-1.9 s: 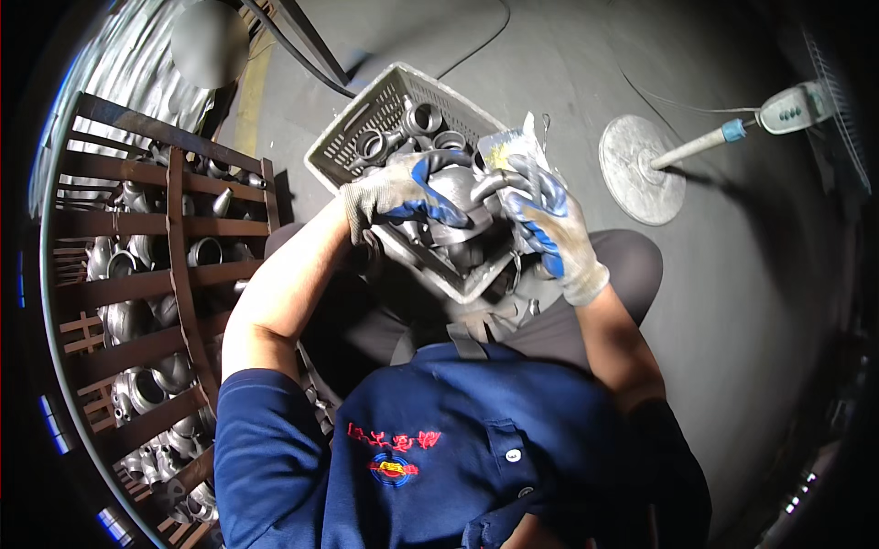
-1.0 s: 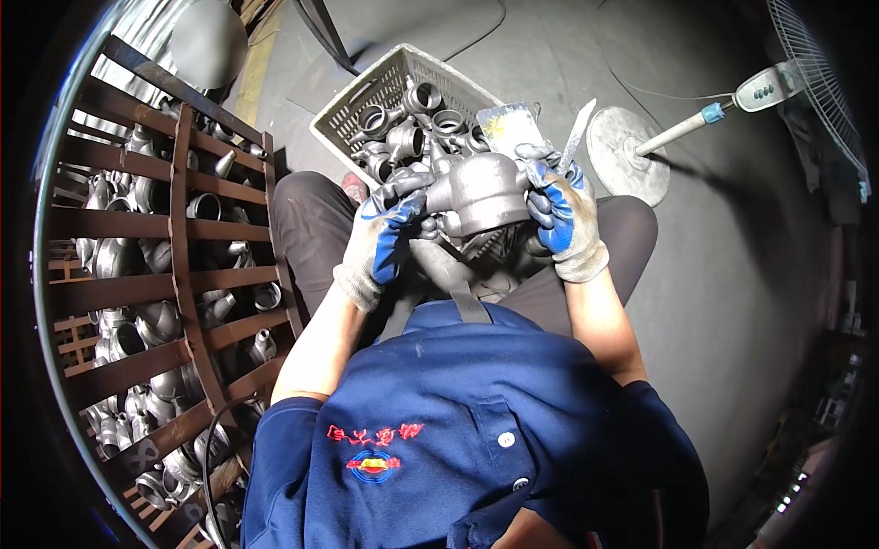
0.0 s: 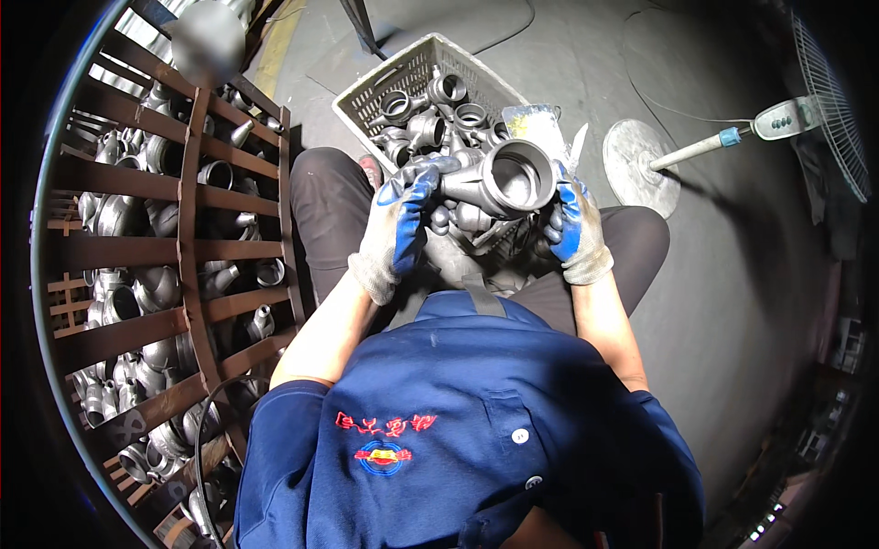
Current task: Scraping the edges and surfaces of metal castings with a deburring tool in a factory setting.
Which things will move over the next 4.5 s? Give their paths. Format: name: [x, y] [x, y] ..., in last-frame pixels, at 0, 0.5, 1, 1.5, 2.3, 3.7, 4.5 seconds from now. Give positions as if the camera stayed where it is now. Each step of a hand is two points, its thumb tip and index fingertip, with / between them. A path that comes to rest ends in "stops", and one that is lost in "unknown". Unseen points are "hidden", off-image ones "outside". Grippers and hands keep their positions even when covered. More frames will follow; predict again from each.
silver metal valve casting: [505, 180] [482, 176] [486, 185] [488, 189] [481, 183] [479, 222] [524, 221]
flat metal scraper blade: [574, 154] [577, 148] [578, 145] [576, 142] [570, 121] [627, 131] [667, 195]
left hand: [429, 168]/[453, 167] [408, 166]/[430, 182] [418, 179]/[434, 204] [422, 181]/[448, 197] [499, 213]/[472, 132] [442, 182]/[483, 169] [493, 164]/[534, 167]
right hand: [564, 181]/[550, 165] [556, 174]/[544, 162] [541, 172]/[538, 170] [549, 164]/[543, 172] [541, 153]/[527, 153] [597, 144]/[556, 146] [627, 211]/[612, 193]

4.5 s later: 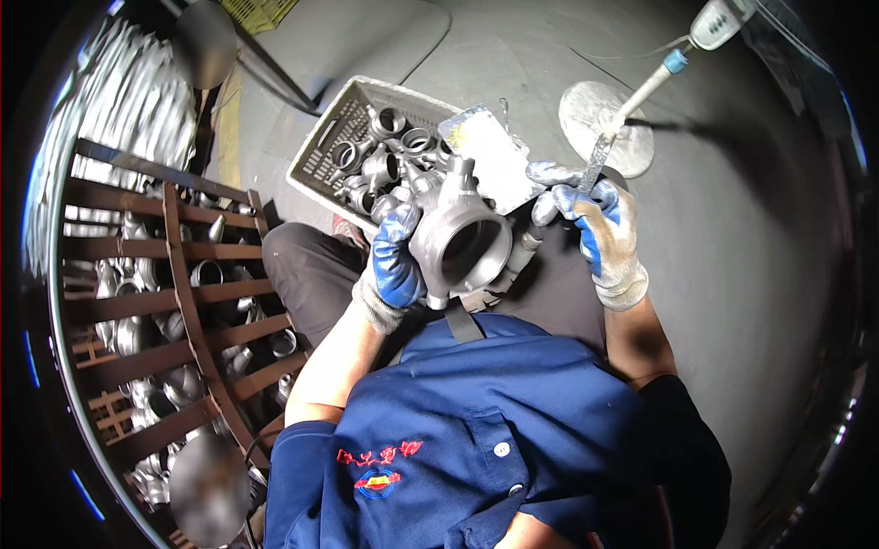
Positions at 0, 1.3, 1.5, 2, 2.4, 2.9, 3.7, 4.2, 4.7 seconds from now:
silver metal valve casting: hidden [412, 224] [411, 226] [405, 180] [412, 208] [411, 212] [437, 233] [395, 215] [386, 210]
flat metal scraper blade: [599, 158] [678, 164] [686, 165] [497, 171] [482, 175] [486, 155] [441, 153] [459, 206] [426, 231]
left hand: [405, 201]/[457, 183] [406, 216]/[400, 213] [403, 229]/[403, 221] [382, 191]/[380, 184] [358, 220]/[365, 214] [357, 224]/[367, 208] [429, 263]/[437, 229] [388, 244]/[393, 221] [407, 273]/[405, 253]
right hand: [559, 193]/[541, 179] [656, 264]/[649, 259] [659, 175]/[653, 169] [483, 193]/[476, 182] [466, 194]/[453, 181] [468, 209]/[457, 187] [441, 197]/[434, 189] [475, 221]/[457, 197] [463, 262]/[439, 224]

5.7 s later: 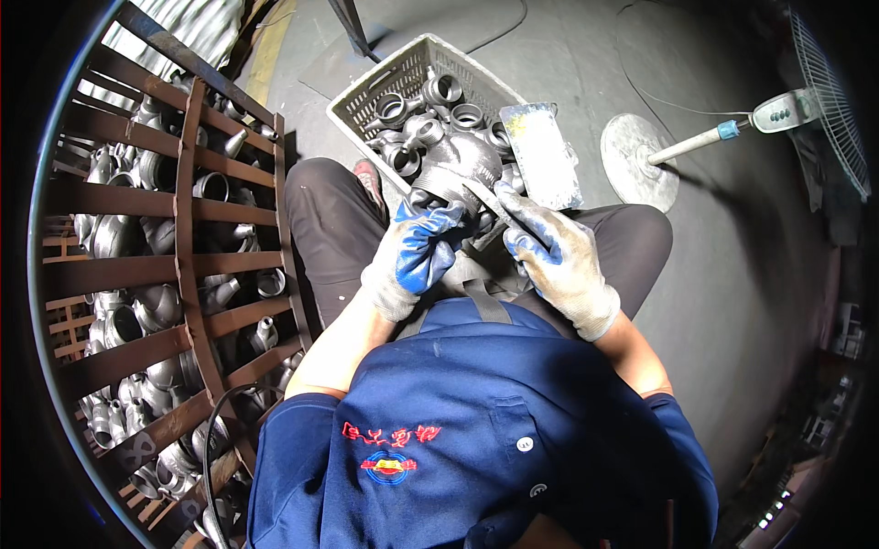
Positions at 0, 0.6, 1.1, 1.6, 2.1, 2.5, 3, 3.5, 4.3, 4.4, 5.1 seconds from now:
flat metal scraper blade: [493, 205] [485, 212] [496, 214] [475, 213] [489, 208] [500, 203] [503, 204] [495, 212] [497, 202] [496, 204] [502, 209]
left hand: [451, 236]/[462, 221] [443, 248]/[460, 227] [447, 260]/[471, 237] [434, 231]/[439, 230] [443, 241]/[436, 238] [456, 241]/[462, 225] [454, 244]/[455, 207] [458, 225]/[465, 195] [469, 229]/[469, 202] [469, 228]/[469, 201] [451, 254]/[471, 231]
right hand: [515, 235]/[509, 195] [526, 257]/[516, 236] [522, 250]/[513, 221] [490, 257]/[482, 229] [534, 243]/[521, 206] [536, 239]/[518, 214] [538, 245]/[523, 215] [527, 247]/[513, 217] [531, 243]/[520, 213] [528, 241]/[517, 214] [535, 248]/[523, 213]

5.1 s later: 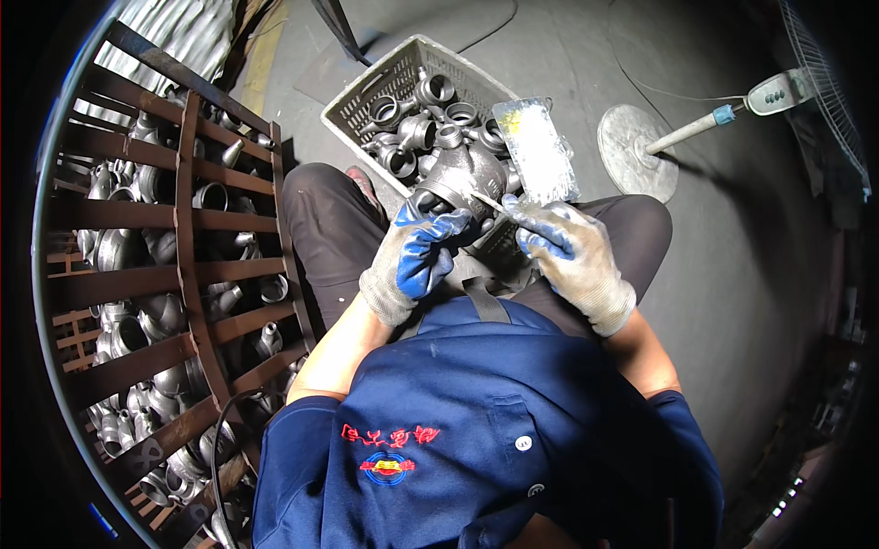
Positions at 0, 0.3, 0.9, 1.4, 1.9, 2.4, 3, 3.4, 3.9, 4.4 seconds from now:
silver metal valve casting: [461, 180] [459, 179] [456, 176] [456, 178] [472, 210] [478, 211] [489, 212] [467, 198] [448, 196] [442, 201]
flat metal scraper blade: [494, 205] [492, 218] [491, 203] [489, 209] [553, 171] [536, 176] [550, 144] [498, 202] [563, 172] [565, 182]
left hand: [446, 252]/[464, 228] [436, 250]/[460, 221] [443, 220]/[453, 208] [441, 202]/[455, 198] [468, 215]/[469, 216] [475, 219]/[476, 212] [475, 235]/[482, 206] [465, 225]/[473, 205] [441, 236]/[449, 224] [432, 223]/[440, 205]
right hand: [530, 242]/[516, 208] [526, 249]/[517, 227] [530, 237]/[516, 213] [528, 244]/[513, 211] [518, 205]/[522, 157] [500, 209]/[500, 181] [516, 185]/[512, 163] [526, 234]/[509, 200] [571, 193]/[564, 173] [574, 193]/[573, 192]

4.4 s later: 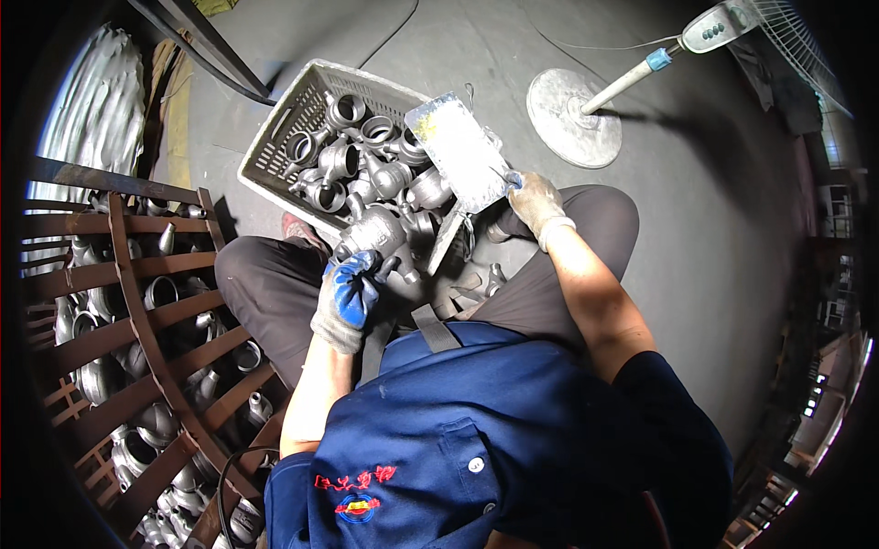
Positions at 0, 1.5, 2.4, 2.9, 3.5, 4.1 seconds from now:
silver metal valve casting: [374, 236] [359, 224] stops
flat metal scraper blade: [500, 174] [391, 252] [400, 259] [403, 250] [394, 256] [392, 253]
left hand: [370, 261]/[372, 241] [382, 298]/[390, 268] [375, 294]/[384, 260] [387, 273]/[380, 242] [379, 293]/[389, 255] [377, 296]/[387, 257]
right hand: [511, 184]/[511, 182] [437, 278]/[414, 250] [447, 279]/[417, 257] [440, 263]/[415, 246] [437, 279]/[408, 254] [441, 276]/[412, 253]

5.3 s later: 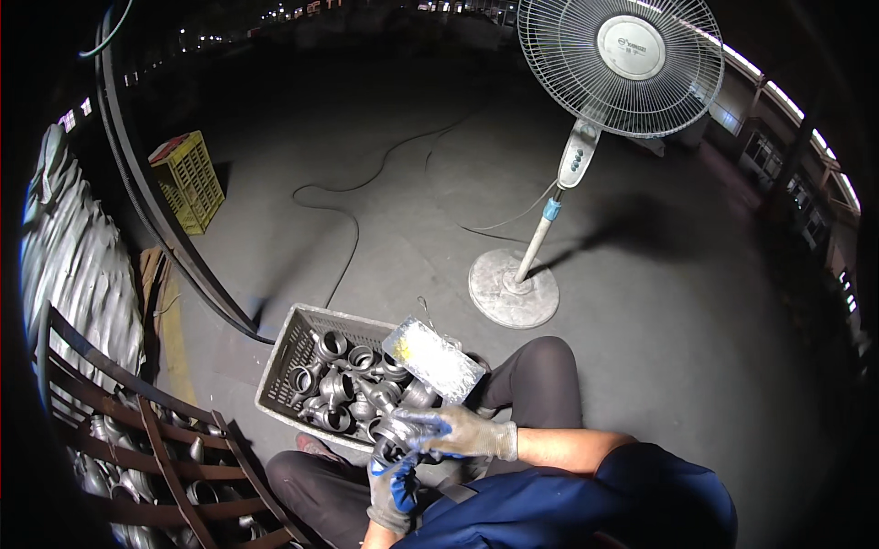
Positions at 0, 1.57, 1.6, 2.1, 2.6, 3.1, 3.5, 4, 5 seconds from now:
silver metal valve casting: [401, 430] [386, 432] [385, 431] [428, 441] [398, 429] [453, 427] [460, 420] [433, 443] [378, 425]
flat metal scraper blade: hidden hidden hidden [458, 378] [481, 365] [501, 353] [516, 344] [454, 373] [422, 386]
left hand: [415, 452]/[413, 434] [393, 458]/[394, 444] [400, 460]/[399, 446] [435, 459]/[425, 437] [384, 442]/[384, 441] [426, 458]/[423, 442] [416, 446]/[426, 413] [397, 436]/[428, 422] [360, 432]/[383, 409]
right hand: [418, 447]/[399, 418] [427, 427]/[415, 418] [433, 413]/[422, 402] [440, 417]/[432, 393] [403, 435]/[400, 397] [473, 395]/[468, 376] [496, 375]/[484, 365] [437, 406]/[426, 387] [417, 412]/[398, 394]

